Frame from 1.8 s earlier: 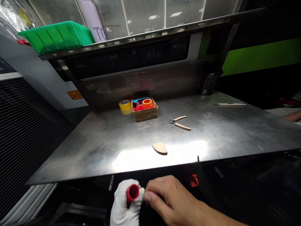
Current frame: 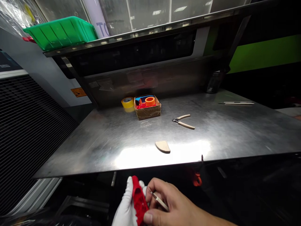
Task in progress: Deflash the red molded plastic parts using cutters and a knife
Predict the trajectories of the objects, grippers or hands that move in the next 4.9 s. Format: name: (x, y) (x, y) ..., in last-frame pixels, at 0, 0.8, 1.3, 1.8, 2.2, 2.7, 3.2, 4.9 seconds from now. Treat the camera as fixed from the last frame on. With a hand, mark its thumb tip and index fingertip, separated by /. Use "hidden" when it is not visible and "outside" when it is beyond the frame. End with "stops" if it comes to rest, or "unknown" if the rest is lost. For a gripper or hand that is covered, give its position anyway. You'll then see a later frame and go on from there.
red molded plastic part: hidden (139, 207) (142, 207) (143, 208) (145, 208) (144, 208) (134, 201) (132, 199)
craft knife with pale handle: (161, 202) (169, 178) (169, 179) (171, 182) (171, 184) (172, 177) (185, 148) (157, 192)
beige wooden wedge scraper: (163, 146) (163, 146) (163, 146) (163, 146) (163, 146) (163, 146) (163, 145) (131, 209)
right hand: (146, 225)/(148, 206) (157, 187)/(157, 192) (156, 185)/(154, 191) (153, 189)/(155, 194) (154, 193)/(157, 197) (153, 181)/(162, 188) (166, 146)/(168, 144) (146, 205)/(140, 203)

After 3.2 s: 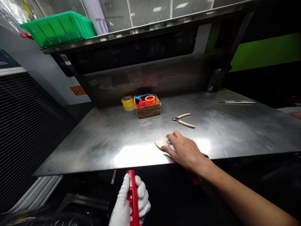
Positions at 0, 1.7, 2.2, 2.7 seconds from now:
craft knife with pale handle: (184, 148) (157, 191) (177, 142) (180, 149)
beige wooden wedge scraper: (162, 144) (130, 208) (159, 142) (159, 142)
left hand: (129, 174)/(139, 184) (135, 178)/(135, 190) (123, 181)/(134, 182) (121, 196)/(128, 203)
right hand: (166, 145)/(168, 143) (146, 204)/(139, 201) (161, 138)/(163, 138) (165, 149)/(163, 143)

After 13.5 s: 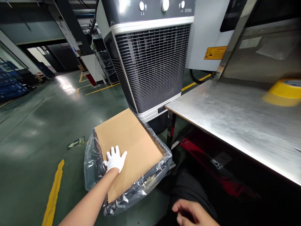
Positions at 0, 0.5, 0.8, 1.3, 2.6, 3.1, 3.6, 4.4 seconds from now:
left hand: (124, 154)/(118, 147) (126, 187)/(125, 166) (123, 189)/(126, 171) (135, 145)/(132, 137) (133, 119)/(130, 115) (134, 121)/(130, 117) (114, 129)/(108, 127) (136, 124)/(133, 120)
right hand: (178, 217)/(174, 213) (148, 162)/(149, 156) (150, 163)/(151, 158) (150, 164)/(153, 159) (150, 165)/(151, 159) (151, 161)/(151, 159) unknown

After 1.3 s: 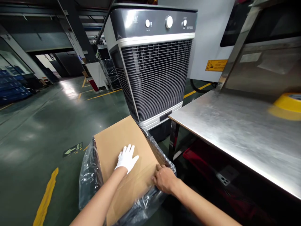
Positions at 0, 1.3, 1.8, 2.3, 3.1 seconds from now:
brown cardboard sheet: (126, 163) (127, 155) (128, 156) (128, 161) (128, 159)
left hand: (137, 156)/(134, 147) (135, 127)/(132, 123) (136, 129)/(132, 125) (115, 137)/(109, 135) (138, 132)/(135, 128)

